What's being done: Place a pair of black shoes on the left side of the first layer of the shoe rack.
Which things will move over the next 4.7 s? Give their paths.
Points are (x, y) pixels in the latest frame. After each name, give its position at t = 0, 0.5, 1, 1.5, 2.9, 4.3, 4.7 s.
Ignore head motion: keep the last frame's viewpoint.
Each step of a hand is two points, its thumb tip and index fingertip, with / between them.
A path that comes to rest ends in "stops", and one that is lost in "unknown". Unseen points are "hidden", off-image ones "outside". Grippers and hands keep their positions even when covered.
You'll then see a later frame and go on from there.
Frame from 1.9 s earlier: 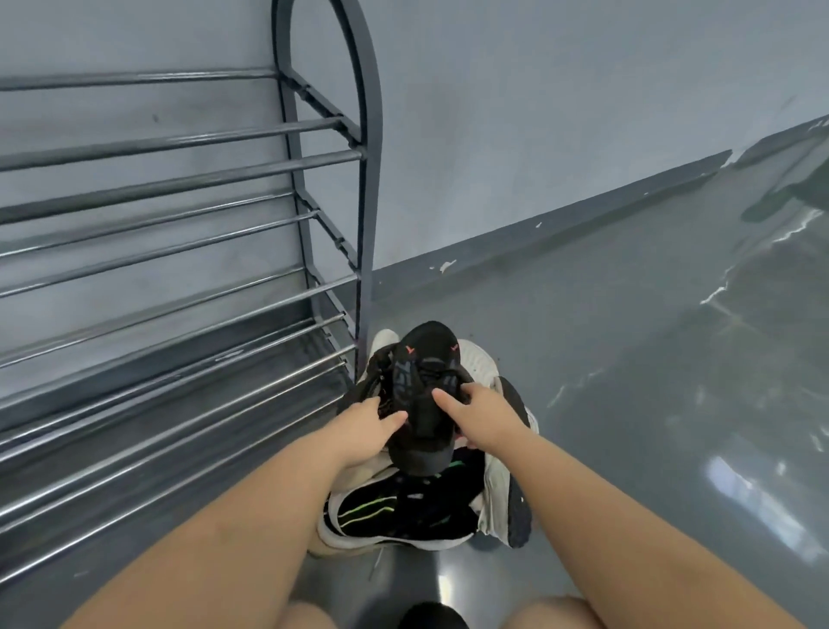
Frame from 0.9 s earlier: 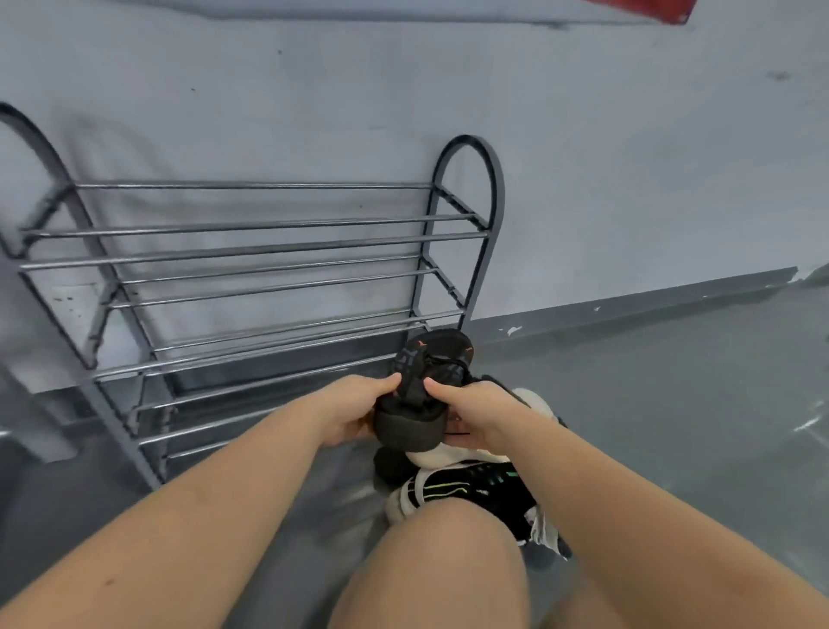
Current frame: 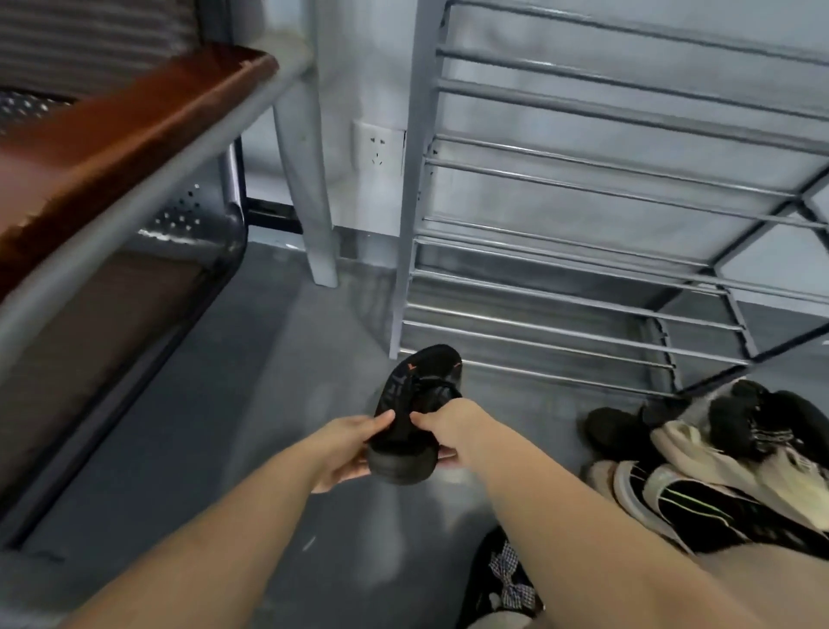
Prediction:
black sneaker with orange marks: (414, 411) (411, 434) stops
black sneaker with red tabs: hidden hidden hidden hidden outside (644, 433) (524, 453)
left hand: (397, 414)/(404, 430) (408, 446)/(377, 434) (442, 435)/(433, 380) (723, 393)/(717, 320) outside (638, 426)/(640, 414) (510, 477)/(497, 437)
right hand: (409, 415)/(417, 426) (423, 433)/(440, 429) (462, 451)/(473, 389) (760, 401)/(782, 349) outside (651, 450)/(637, 445) (530, 485)/(526, 467)

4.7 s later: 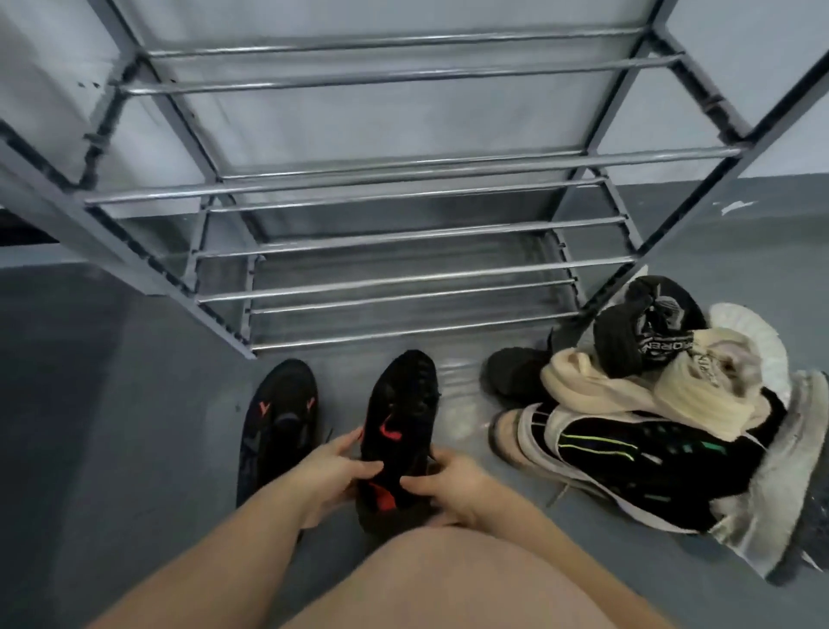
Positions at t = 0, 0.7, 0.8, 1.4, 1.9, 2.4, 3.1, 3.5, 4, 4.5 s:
black sneaker with red tabs: (396, 438) (353, 432) (362, 528) stops
beige knit sneaker with lettered strap: (710, 380) (710, 380) (710, 380) (710, 380) (710, 380) (729, 381) outside outside (655, 386) (579, 455)
left hand: (381, 474)/(372, 425) (342, 476)/(325, 426) (359, 455)/(346, 404) (656, 332)/(672, 253) (664, 351)/(662, 308) (728, 428)/(725, 365) outside/(765, 349) (810, 324)/(806, 349) (621, 330)/(634, 344) (524, 440)/(554, 450)
right hand: (400, 480)/(403, 454) (372, 478)/(394, 432) (389, 466)/(405, 410) (662, 353)/(666, 287) (696, 344)/(714, 319) (732, 371)/(748, 371) outside outside (697, 323)/(650, 339) (634, 363)/(563, 397)

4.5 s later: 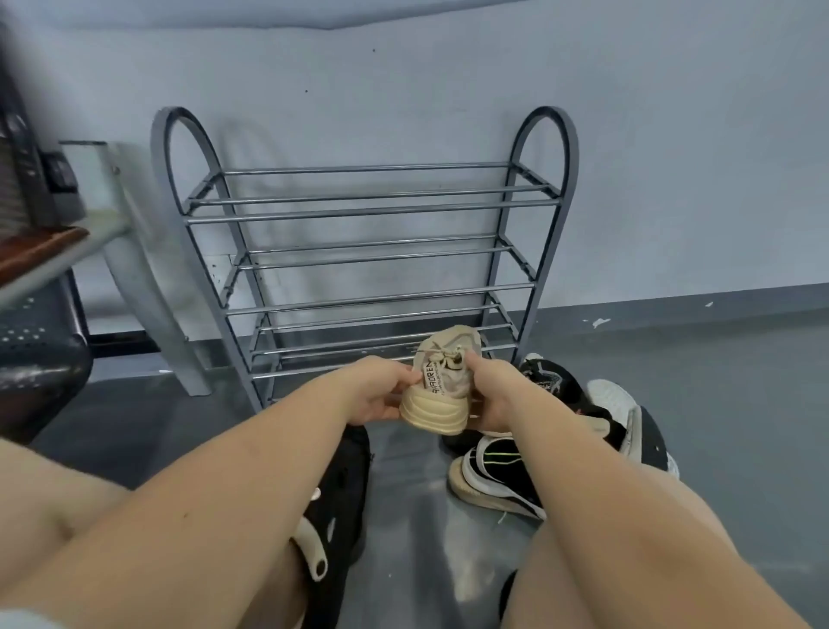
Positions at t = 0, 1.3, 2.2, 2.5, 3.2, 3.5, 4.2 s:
beige knit sneaker with lettered strap: (440, 380) (388, 466) (399, 478) stops
black and gray knit sneaker: (553, 381) (553, 381) (553, 381) (553, 381) (537, 382) (535, 381) (459, 387)
left hand: (422, 379)/(433, 382) (377, 480)/(383, 474) (432, 468)/(430, 447) (475, 425)/(476, 403) (522, 388)/(520, 372) (523, 386)/(521, 380) (440, 364)/(434, 358)
right hand: (461, 350)/(443, 373) (403, 477)/(397, 476) (443, 458)/(450, 435) (513, 399)/(518, 382) (541, 391)/(546, 389) (543, 366)/(547, 369) (470, 360)/(488, 368)

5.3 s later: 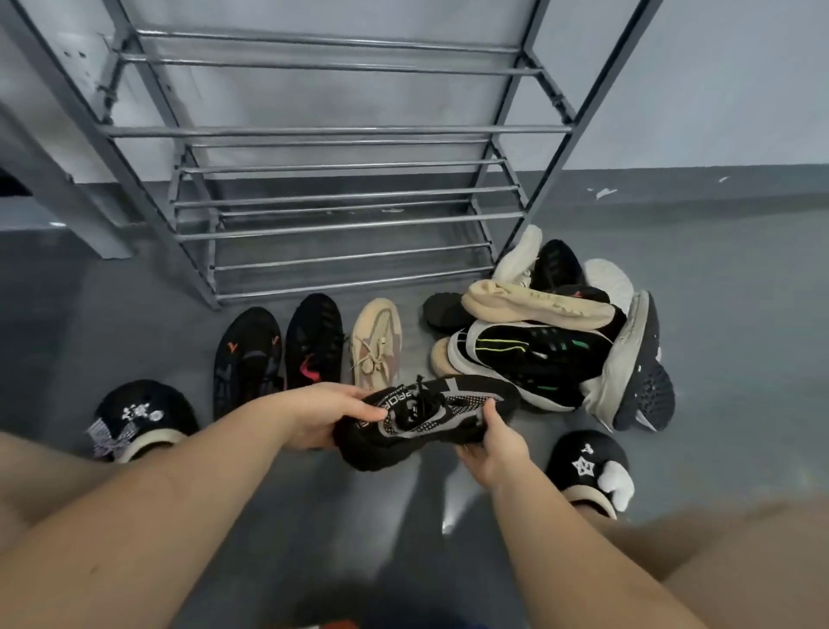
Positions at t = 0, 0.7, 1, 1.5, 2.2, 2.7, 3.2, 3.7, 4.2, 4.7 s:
black and gray knit sneaker: (422, 418) (343, 481) (325, 481) (345, 477) stops
beige sneaker with round logo: (538, 305) (538, 305) (538, 305) (538, 305) (538, 305) (535, 303) (513, 296) (401, 319) (439, 372) (448, 474)
left hand: (384, 422)/(398, 408) (282, 488)/(299, 467) (297, 453)/(293, 443) (376, 406)/(379, 364) (482, 332)/(482, 286) (504, 314)/(492, 285) (470, 271)/(453, 287) (352, 309)/(373, 320) (387, 383)/(398, 376) (409, 481)/(418, 485)
right hand: (478, 401)/(467, 414) (429, 451)/(430, 482) (385, 459)/(392, 484) (407, 419)/(425, 381) (538, 324)/(556, 297) (533, 301)/(545, 293) (518, 273)/(533, 284) (433, 293)/(462, 279) (457, 369)/(465, 372) (463, 477)/(460, 471)

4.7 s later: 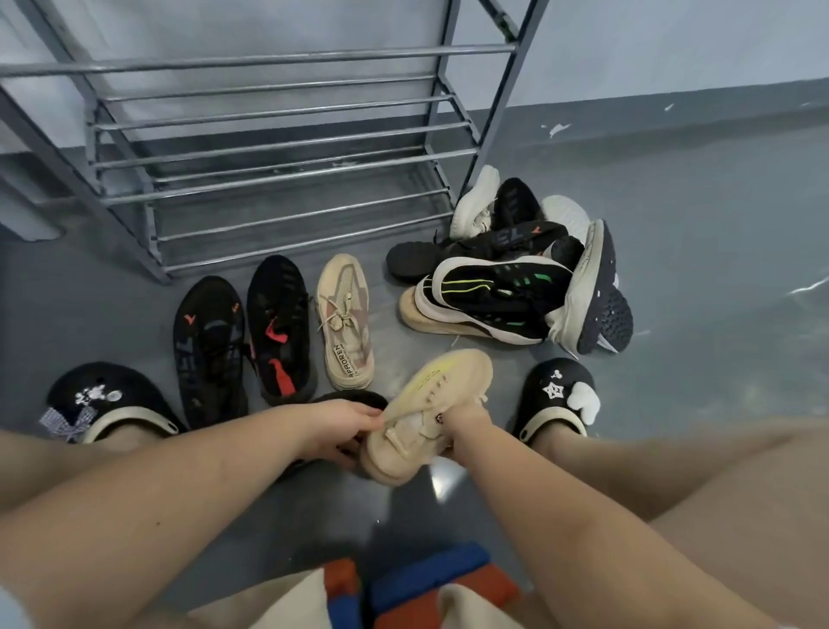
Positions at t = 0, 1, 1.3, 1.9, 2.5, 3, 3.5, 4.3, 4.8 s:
beige sneaker with round logo: (427, 415) (427, 450) stops
black sneaker with green stripes: (503, 296) (498, 283) (493, 285) (485, 287) (383, 304) (383, 291) (384, 346) (387, 382) (387, 382)
left hand: (387, 421)/(397, 424) (456, 295)/(444, 265) (457, 269)/(430, 254) (442, 261)/(433, 259) (303, 283)/(311, 296) (329, 317)/(343, 330) (363, 382)/(355, 392) (418, 312)/(408, 280) (455, 265)/(440, 240)
right hand: (441, 413)/(438, 409) (478, 277)/(498, 252) (476, 266)/(493, 250) (466, 262)/(485, 262) (403, 274)/(422, 262) (347, 301)/(354, 318) (390, 389)/(397, 365) (449, 320)/(465, 290) (477, 259)/(496, 253)

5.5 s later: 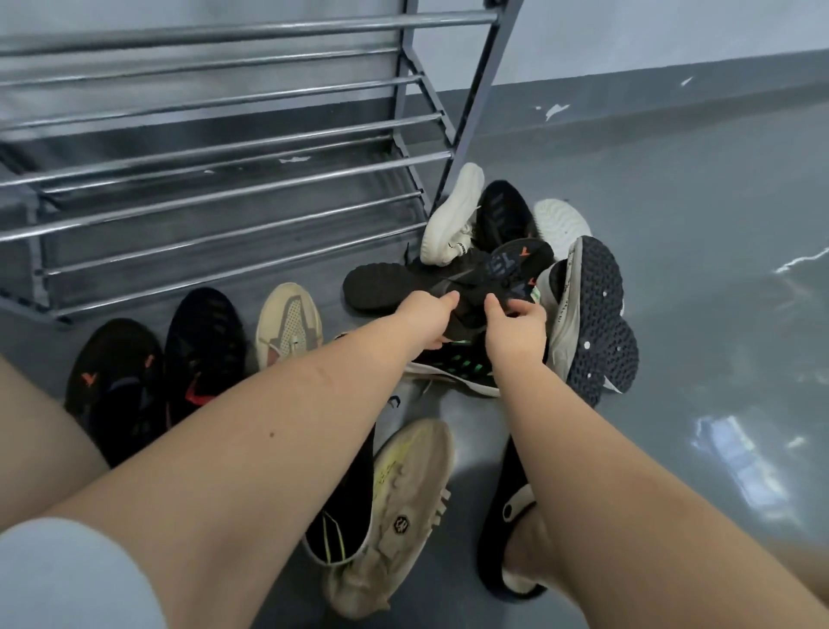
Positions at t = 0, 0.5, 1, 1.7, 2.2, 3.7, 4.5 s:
black sneaker with orange marks: (114, 392) (114, 392) (114, 392) (123, 417) (133, 422) (208, 343) (227, 99)
black sneaker with orange marks: (492, 285) (391, 335) (199, 364) (202, 377) (205, 378) (305, 329) (474, 122)
left hand: (455, 292)/(443, 308) (340, 367)/(347, 381) (175, 395)/(199, 401) (128, 441)/(105, 461) (129, 456)/(123, 470) (158, 377)/(190, 380) (5, 37)/(110, 166)
right hand: (489, 292)/(507, 303) (359, 359)/(359, 360) (181, 399)/(197, 383) (187, 418)/(205, 404) (157, 450)/(224, 395) (288, 394)/(296, 364) (476, 228)/(455, 186)

